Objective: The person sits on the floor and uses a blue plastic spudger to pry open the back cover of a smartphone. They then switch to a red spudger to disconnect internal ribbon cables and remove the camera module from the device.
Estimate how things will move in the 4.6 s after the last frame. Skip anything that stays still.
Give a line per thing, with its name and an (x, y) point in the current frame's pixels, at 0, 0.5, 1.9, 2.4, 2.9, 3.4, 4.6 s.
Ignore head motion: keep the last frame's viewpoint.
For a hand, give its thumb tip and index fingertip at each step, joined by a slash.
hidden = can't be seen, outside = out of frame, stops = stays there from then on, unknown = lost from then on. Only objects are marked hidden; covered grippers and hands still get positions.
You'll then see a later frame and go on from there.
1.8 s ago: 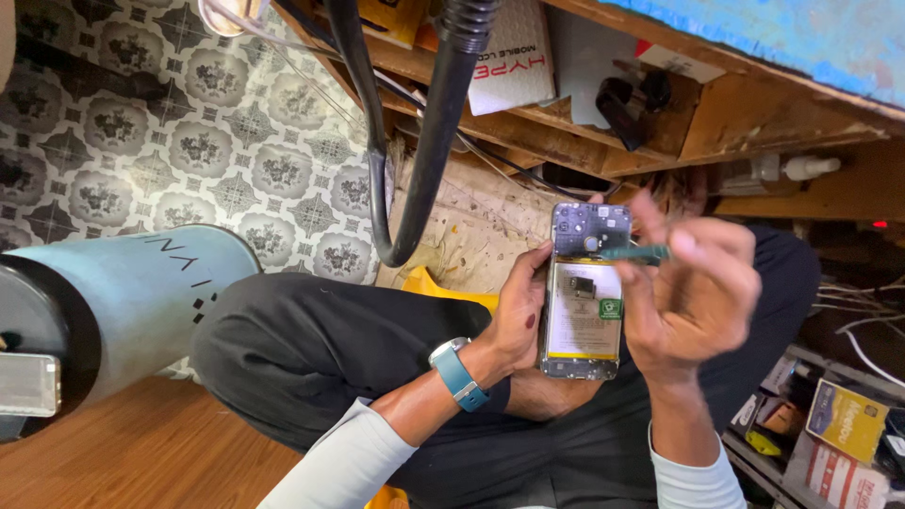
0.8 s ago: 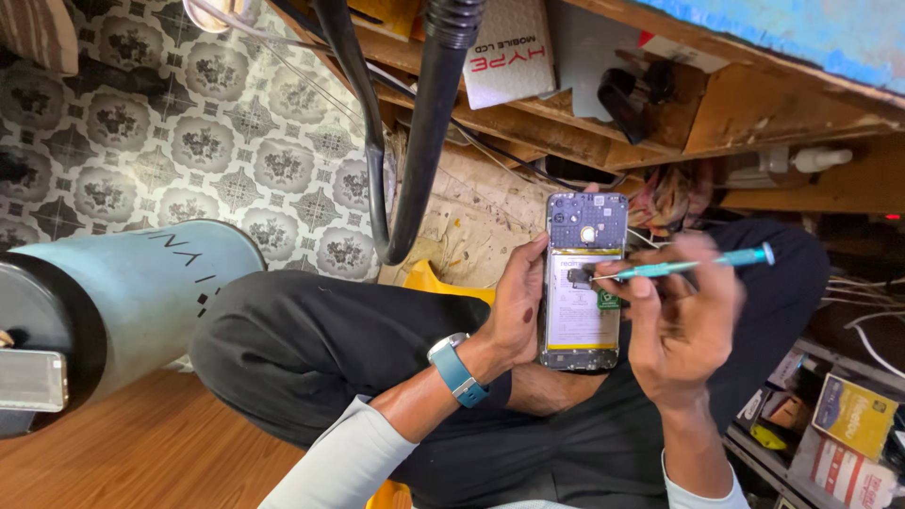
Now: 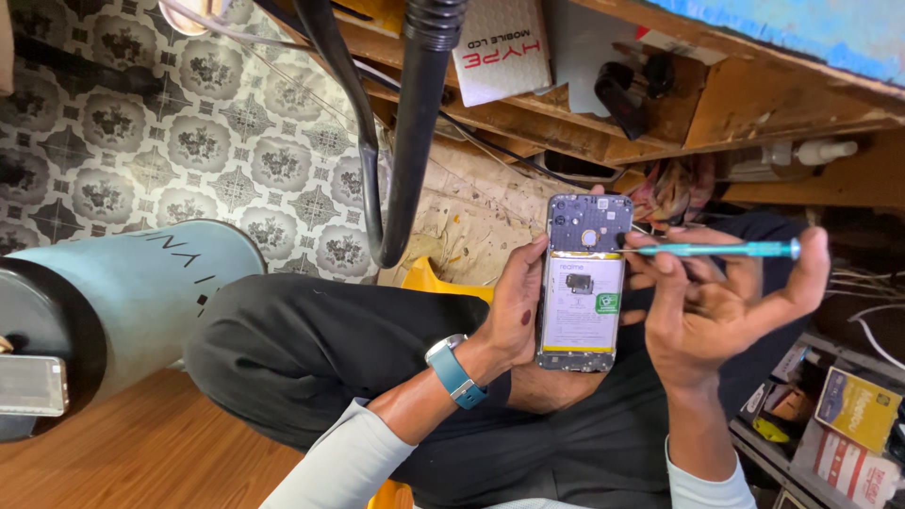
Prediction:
opened smartphone: (583, 283) (579, 287) (569, 285) (576, 289) (576, 285) (568, 272) (570, 273)
teal precision screwdriver: (704, 250) (662, 282) (649, 267) (671, 264) (657, 260) (530, 240) (636, 273)
left hand: (541, 237)/(603, 209) (543, 243)/(604, 232) (535, 247)/(579, 240) (539, 245)/(588, 243) (554, 239)/(606, 203) (567, 270)/(578, 180) (560, 245)/(592, 190)
right hand: (675, 257)/(801, 250) (648, 269)/(718, 274) (630, 269)/(688, 264) (635, 258)/(718, 263) (670, 258)/(714, 255) (595, 272)/(565, 239) (674, 290)/(684, 270)

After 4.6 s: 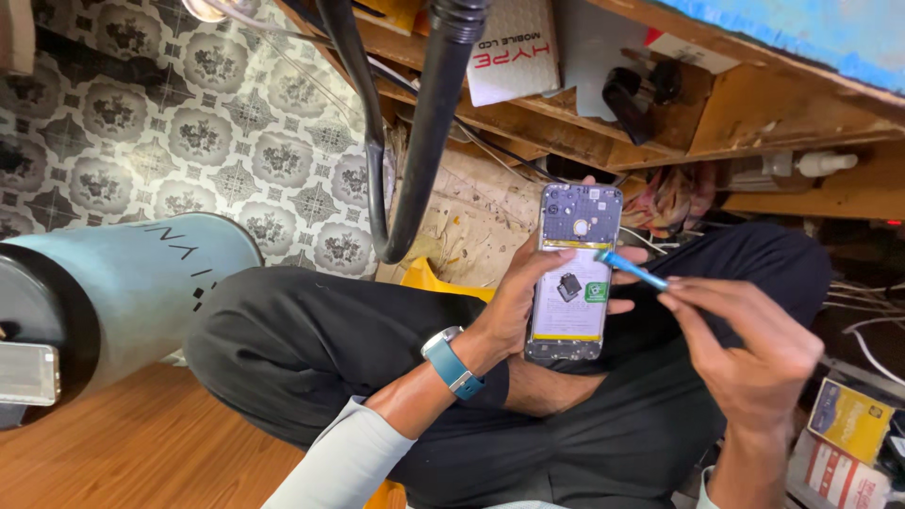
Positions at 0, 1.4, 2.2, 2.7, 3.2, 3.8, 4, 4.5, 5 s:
opened smartphone: (573, 273) (579, 286) (582, 282) (581, 280) (584, 284) (591, 298) stops
teal precision screwdriver: (639, 274) (645, 258) (707, 247) (682, 285) (722, 272) (660, 249) (663, 249) (606, 264) (601, 268)
left hand: (565, 243)/(597, 191) (544, 230)/(606, 235) (541, 226)/(614, 225) (543, 227)/(610, 226) (550, 233)/(609, 226) (566, 242)/(620, 237) (566, 242)/(620, 227) (565, 241)/(609, 217) (554, 249)/(599, 237)
right hand: (677, 292)/(687, 273) (662, 259)/(692, 252) (670, 256)/(788, 247) (617, 289)/(660, 249) (672, 275)/(740, 231) (627, 249)/(725, 238) (629, 247)/(727, 240) (604, 269)/(659, 261) (586, 265)/(596, 243)

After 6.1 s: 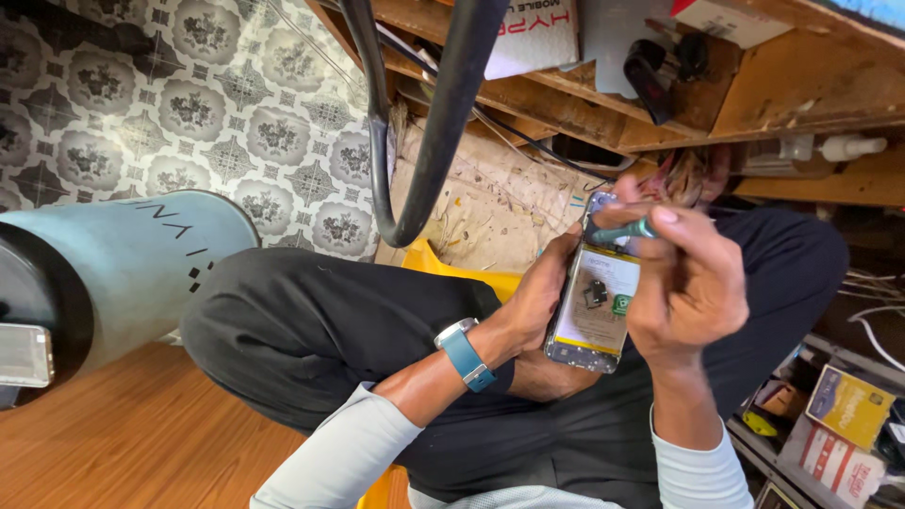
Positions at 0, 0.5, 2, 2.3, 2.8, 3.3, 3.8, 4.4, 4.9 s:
opened smartphone: (601, 283) (600, 279) (596, 293) (591, 291) (593, 295) (587, 296) (598, 291) (591, 287) (594, 282)
teal precision screwdriver: (621, 232) (642, 227) (677, 236) (701, 226) (694, 237) (709, 245) (691, 227) (689, 224) (693, 212)
left hand: (573, 235)/(617, 233) (573, 228)/(623, 229) (572, 235)/(637, 251) (570, 233)/(627, 244) (572, 228)/(640, 263) (576, 229)/(641, 266) (578, 230)/(651, 249) (568, 227)/(640, 237) (568, 219)/(646, 234)
right hand: (621, 236)/(663, 217) (613, 241)/(697, 212) (679, 232)/(763, 236) (663, 218)/(745, 219) (675, 225)/(757, 233) (673, 237)/(775, 234) (703, 230)/(752, 222) (685, 224)/(741, 204) (702, 218)/(757, 204)

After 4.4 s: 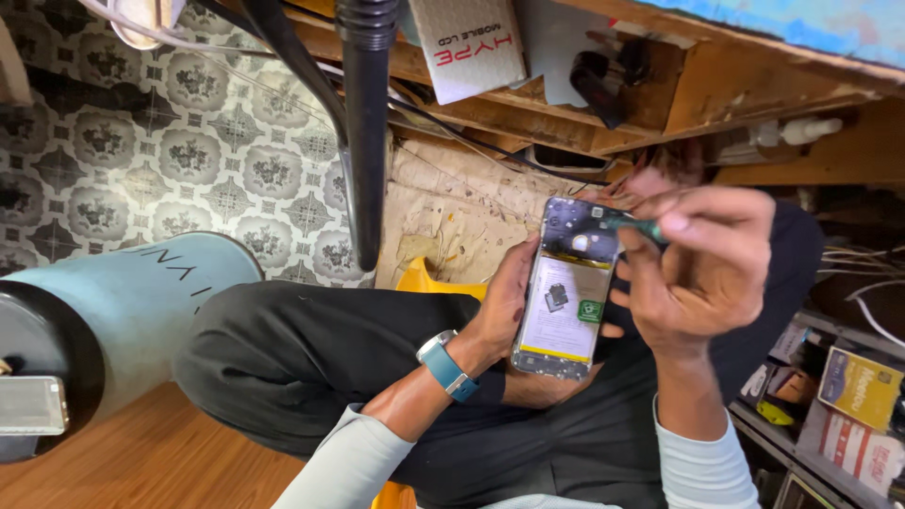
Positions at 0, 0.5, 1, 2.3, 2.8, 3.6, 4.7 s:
opened smartphone: (566, 290) (568, 285) (571, 286) (568, 280) (574, 290) (566, 296) (585, 307)
teal precision screwdriver: (633, 225) (641, 211) (652, 207) (694, 256) (667, 214) (626, 231) (642, 232)
left hand: (538, 234)/(608, 237) (535, 226)/(613, 234) (540, 230)/(613, 233) (532, 229)/(586, 204) (541, 238)/(602, 236) (546, 240)/(600, 252) (561, 253)/(608, 230)
right hand: (631, 225)/(677, 202) (653, 215)/(697, 199) (657, 214)/(709, 190) (643, 270)/(702, 228) (635, 220)/(736, 208) (604, 232)/(673, 221) (651, 229)/(688, 206)

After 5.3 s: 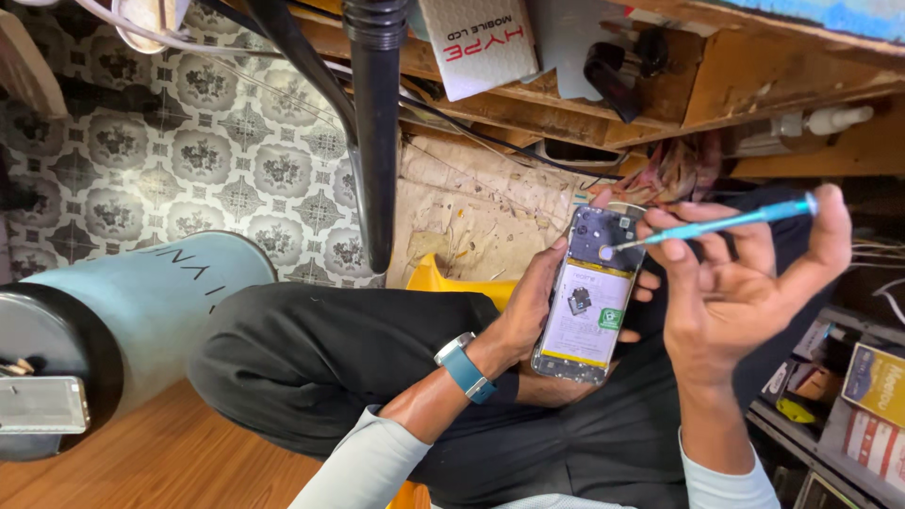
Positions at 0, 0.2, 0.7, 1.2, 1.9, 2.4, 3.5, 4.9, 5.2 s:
teal precision screwdriver: (714, 226) (712, 251) (706, 266) (653, 244) (706, 251) (693, 286) (689, 253) (710, 229) (719, 237)
left hand: (570, 231)/(618, 207) (562, 235)/(599, 196) (560, 235)/(600, 197) (571, 241)/(624, 221) (564, 237)/(622, 225) (559, 236)/(599, 193) (558, 231)/(637, 263) (568, 232)/(624, 210) (563, 230)/(616, 204)
right hand: (673, 239)/(807, 215) (668, 274)/(781, 235) (629, 284)/(716, 227) (629, 251)/(723, 216) (675, 268)/(795, 240) (602, 296)/(692, 246) (670, 252)/(738, 266) (725, 233)/(774, 217) (699, 231)/(790, 216)

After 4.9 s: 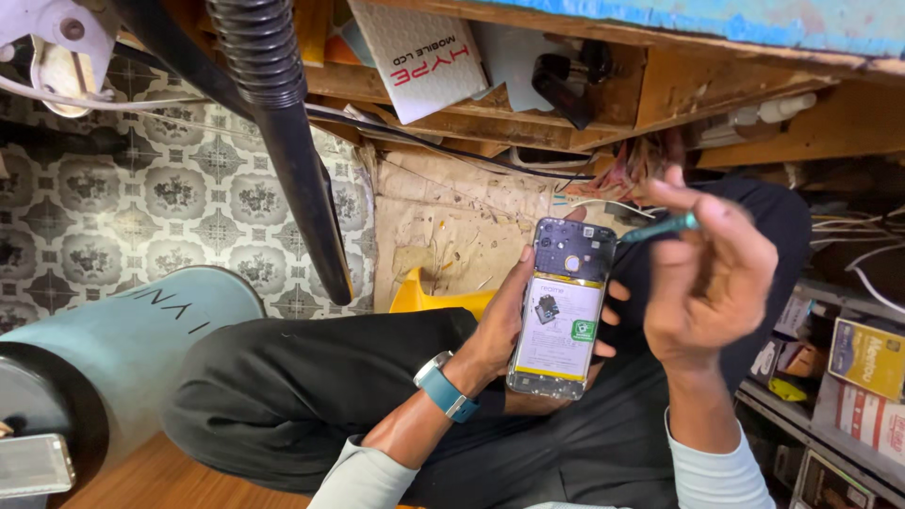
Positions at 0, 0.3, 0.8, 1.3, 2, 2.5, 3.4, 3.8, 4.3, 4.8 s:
opened smartphone: (561, 308) (558, 307) (560, 301) (568, 314) (568, 324) (562, 333) (566, 336) (555, 342) (562, 325) (567, 326)
teal precision screwdriver: (655, 230) (666, 237) (678, 253) (649, 221) (603, 248) (590, 260) (610, 246) (610, 265) hidden hidden
left hand: (528, 243)/(582, 215) (522, 242)/(574, 209) (520, 242)/(587, 232) (537, 259)/(582, 238) (547, 257)/(577, 220) (536, 262)/(581, 242) (548, 261)/(606, 282) (549, 270)/(594, 288) (544, 252)/(584, 215) (548, 255)/(594, 219)
right hand: (670, 233)/(711, 215) (648, 232)/(726, 212) (638, 269)/(790, 244) (618, 231)/(719, 208) (593, 246)/(661, 246) (577, 254)/(611, 253) (597, 246)/(647, 225) (592, 253)/(600, 250) (635, 256)/(675, 238) (642, 249)/(688, 217)

